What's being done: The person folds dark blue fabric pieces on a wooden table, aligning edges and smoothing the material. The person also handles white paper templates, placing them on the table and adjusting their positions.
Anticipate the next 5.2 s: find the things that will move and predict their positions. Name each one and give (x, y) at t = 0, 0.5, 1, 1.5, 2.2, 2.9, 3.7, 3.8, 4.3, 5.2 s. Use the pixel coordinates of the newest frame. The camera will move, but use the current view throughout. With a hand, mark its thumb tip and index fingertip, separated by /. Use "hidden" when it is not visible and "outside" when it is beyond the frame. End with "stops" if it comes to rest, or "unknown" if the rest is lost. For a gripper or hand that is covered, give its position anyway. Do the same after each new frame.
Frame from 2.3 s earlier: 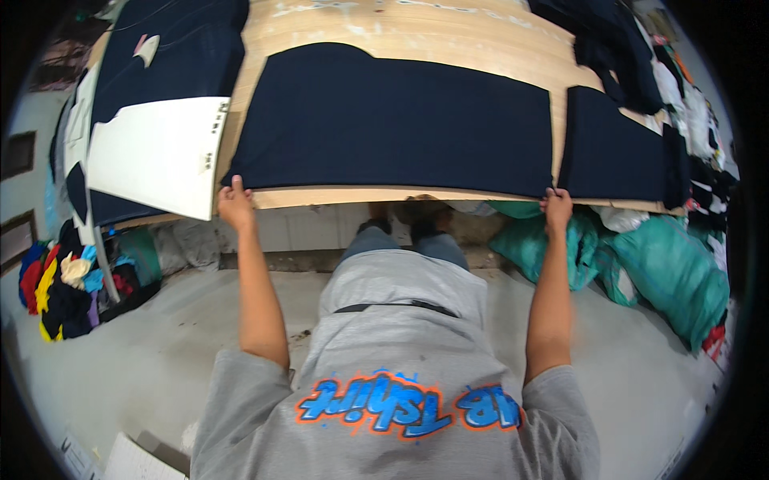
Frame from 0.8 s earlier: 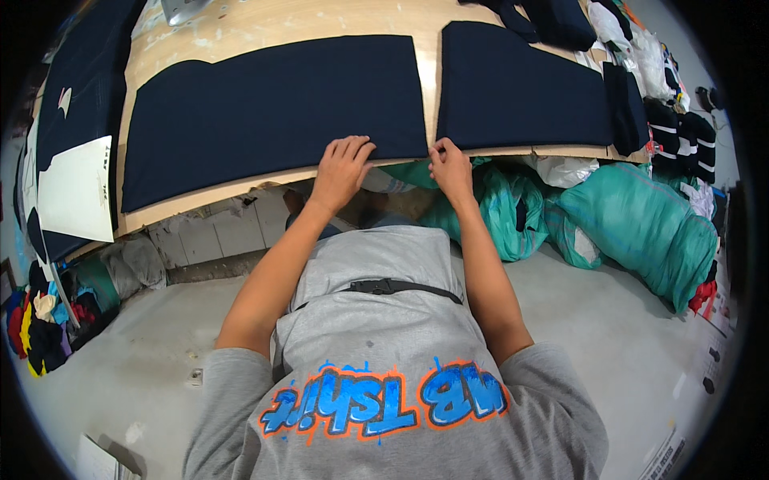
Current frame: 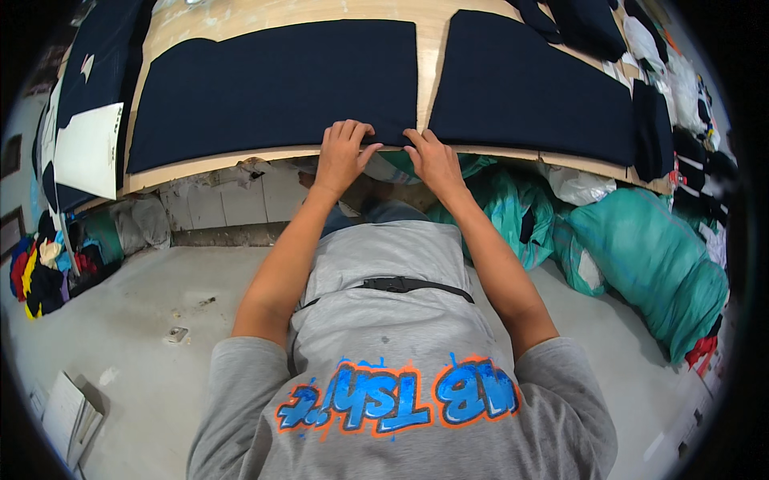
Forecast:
dark blue fabric panel: (282, 91) (282, 98) (310, 85) (315, 65) (299, 60) (289, 61) (294, 61) (294, 60) (288, 53) (295, 59)
left hand: (377, 143)/(369, 136) (396, 150)/(400, 154) (406, 138)/(407, 144) (409, 133)/(406, 141) (409, 133)/(414, 134) (412, 128)/(409, 128) (405, 121)/(411, 126) (406, 119)/(411, 124) (409, 110)/(423, 108) (408, 123)/(422, 126)
right hand: (411, 147)/(410, 135) (417, 144)/(413, 135) (411, 134)/(409, 128) (412, 124)/(411, 116) (410, 125)/(406, 119) (415, 124)/(406, 124) (418, 100)/(420, 103) (416, 95)/(419, 98) (404, 46)/(409, 51) outside/(384, 0)

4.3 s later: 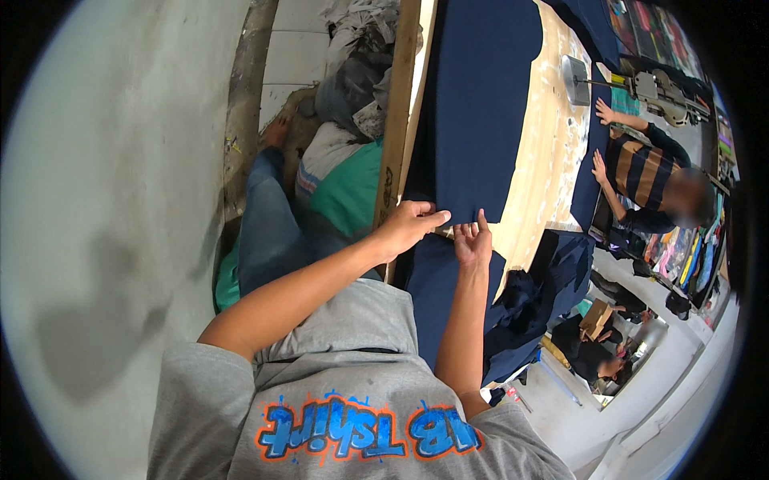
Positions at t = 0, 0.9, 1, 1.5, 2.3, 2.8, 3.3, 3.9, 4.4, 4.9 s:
dark blue fabric panel: (483, 106) (474, 108) (475, 110) (476, 113) (473, 77) (463, 79) stops
left hand: (451, 215)/(445, 226) (437, 212)/(428, 224) (430, 213)/(421, 224) (417, 208)/(406, 218) (414, 209)/(397, 221) (407, 119)/(398, 125) (481, 15)/(497, 11) outside outside (448, 174)/(455, 186)
right hand: (482, 210)/(471, 211) (525, 205)/(520, 201) (521, 205)/(517, 205) (505, 206)/(501, 212) (498, 180)/(510, 175) (408, 149)/(431, 127) (433, 136)/(445, 129) (448, 132)/(468, 149) (455, 130)/(474, 147) (435, 195)/(443, 189)

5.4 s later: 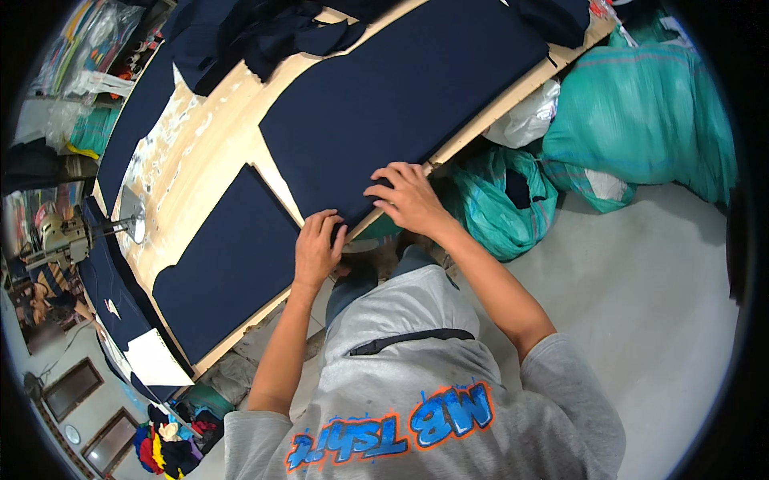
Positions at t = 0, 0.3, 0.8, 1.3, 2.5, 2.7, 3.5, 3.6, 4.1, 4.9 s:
dark blue fabric panel: (396, 102) (396, 102) (410, 89) (422, 87) (233, 107) (212, 207) (188, 356) (190, 360) (183, 348) (194, 306)
left hand: (342, 228)/(338, 219) (341, 228)/(337, 220) (340, 230)/(335, 221) (304, 216)/(300, 214) (37, 293)/(38, 288) (76, 356)/(77, 354) (139, 417)/(139, 414) (138, 419)/(138, 417) (135, 416)/(135, 414) (125, 377)/(127, 376)
right hand: (379, 203)/(372, 193) (363, 221)/(358, 211) (358, 212)/(357, 207) (398, 164)/(381, 146) (543, 13)/(532, 0) (529, 37)/(513, 26) (260, 339)/(230, 320) (247, 332)/(216, 315) (219, 324)/(193, 307) (224, 208)/(221, 199)

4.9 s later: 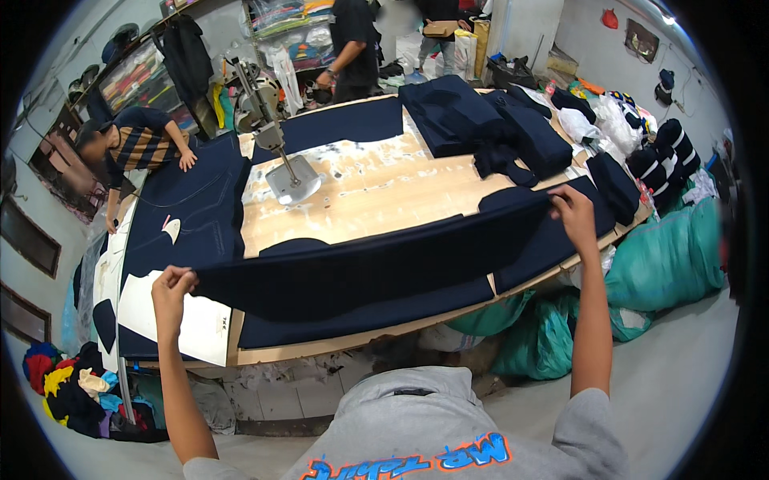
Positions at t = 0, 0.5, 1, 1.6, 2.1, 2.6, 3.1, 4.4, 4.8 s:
dark blue fabric panel: (379, 274) (374, 240) (366, 284) (372, 285) (367, 284) (358, 287) (354, 288) (366, 286) (356, 292)
left hand: (190, 273)/(191, 275) (183, 274)/(184, 269) (238, 331)/(234, 326) (241, 330)/(245, 331) (249, 329)/(253, 331) (247, 326)/(242, 328) (239, 328)/(233, 320) (247, 342)/(239, 335) (250, 344)/(240, 337)
right hand: (554, 197)/(550, 195) (537, 213)/(532, 206) (482, 281)/(484, 275) (486, 287)/(496, 289) (487, 281)/(487, 290) (490, 278)/(492, 282) (496, 269)/(497, 271) (493, 287)/(499, 289) (497, 285)/(503, 287)

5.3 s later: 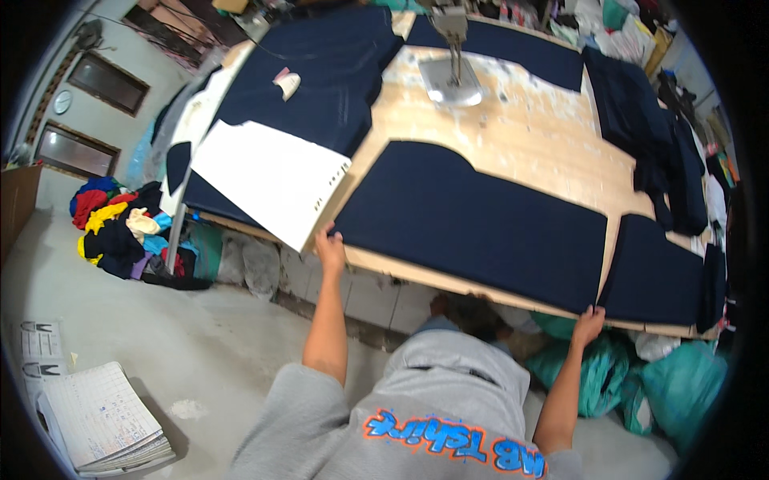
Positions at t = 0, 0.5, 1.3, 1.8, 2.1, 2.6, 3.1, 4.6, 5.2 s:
dark blue fabric panel: (475, 222) (472, 221) (460, 225) (484, 239) (485, 237) (491, 232) stops
dark blue fabric panel: (651, 276) (651, 276) (651, 276) (651, 276) (651, 276) (651, 276) (651, 276) (658, 285) (670, 287)
left hand: (338, 234)/(331, 221) (339, 233)/(332, 221) (339, 233)/(332, 219) (330, 233)/(325, 224) (337, 228)/(327, 220) (525, 267)/(524, 243) (519, 263)/(514, 239) (594, 307)/(594, 302) (621, 288)/(622, 284)
right hand: (592, 306)/(595, 308) (547, 263)/(552, 252) (431, 276)/(418, 251) (416, 298)/(401, 280) (498, 273)/(494, 257) (558, 266)/(566, 245) (604, 301)/(610, 281) (600, 310)/(601, 308) (622, 304)/(628, 295)

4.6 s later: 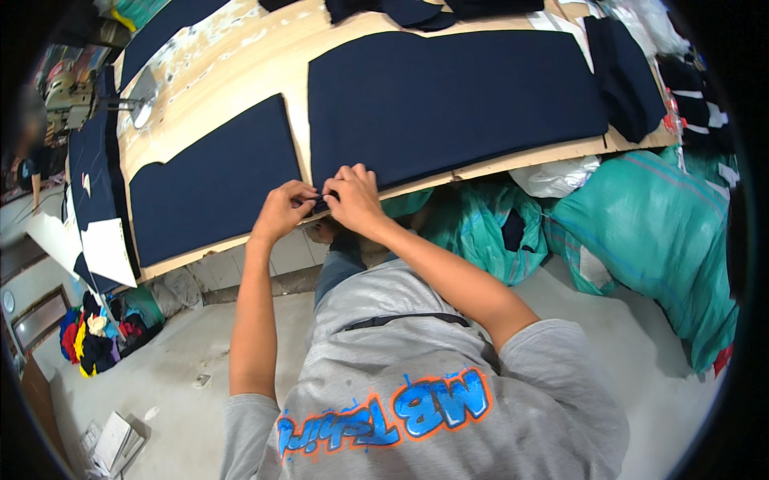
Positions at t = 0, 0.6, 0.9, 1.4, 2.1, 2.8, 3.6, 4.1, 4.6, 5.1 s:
dark blue fabric panel: (451, 106) (478, 98) (470, 88) (479, 52) outside (311, 29) (191, 124) (220, 134) (88, 231) (100, 260)
left hand: (312, 202)/(314, 194) (300, 172)/(301, 166) (273, 79)/(275, 83) outside (72, 101)/(71, 106) (74, 221)/(66, 211) (117, 251)/(116, 243) (77, 288)/(74, 280) (20, 327)/(17, 321) (31, 316)/(30, 311)
right hand: (329, 198)/(330, 195) (343, 179)/(342, 164) (503, 139)/(508, 115) (585, 124)/(587, 116) unknown

